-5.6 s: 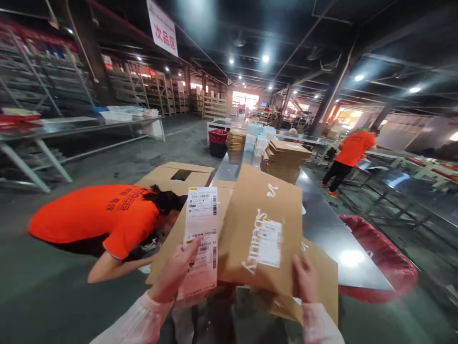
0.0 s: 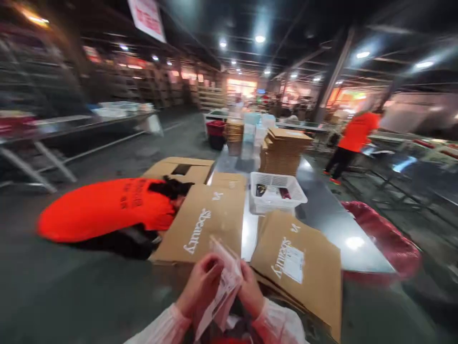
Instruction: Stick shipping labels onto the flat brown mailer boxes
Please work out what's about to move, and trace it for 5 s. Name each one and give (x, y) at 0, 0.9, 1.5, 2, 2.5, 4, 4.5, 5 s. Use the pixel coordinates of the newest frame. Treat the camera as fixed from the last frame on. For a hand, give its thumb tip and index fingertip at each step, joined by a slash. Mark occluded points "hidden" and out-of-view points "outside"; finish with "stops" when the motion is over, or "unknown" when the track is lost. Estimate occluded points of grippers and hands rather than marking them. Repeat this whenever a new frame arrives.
strip of shipping labels: (223, 287) (205, 278) (176, 282) (179, 235) (200, 256) (188, 295) (184, 237) (206, 242)
flat brown mailer box: (205, 225) (205, 225) (205, 225) (211, 221) hidden (271, 235) (271, 235) hidden
flat brown mailer box: hidden hidden hidden hidden (202, 219) (202, 219) (210, 221) (288, 230)
left hand: (222, 259)/(217, 261) (203, 253)/(198, 267) (170, 291)/(177, 284) (180, 223)/(183, 227) (198, 246)/(203, 242) (175, 286)/(186, 291) (179, 230)/(183, 232) (200, 242)/(207, 242)
right hand: (225, 272)/(226, 270) (205, 248)/(208, 251) (194, 252)/(195, 231) unknown

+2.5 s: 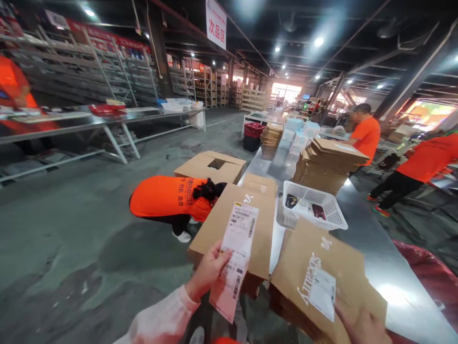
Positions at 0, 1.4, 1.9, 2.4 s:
strip of shipping labels: (235, 260) (214, 292) (216, 233) (243, 249)
flat brown mailer box: (236, 222) (236, 222) (243, 225) (326, 262)
left hand: (236, 251)/(238, 246) (205, 279)/(211, 287) (214, 224)/(216, 227) (240, 248)/(242, 248)

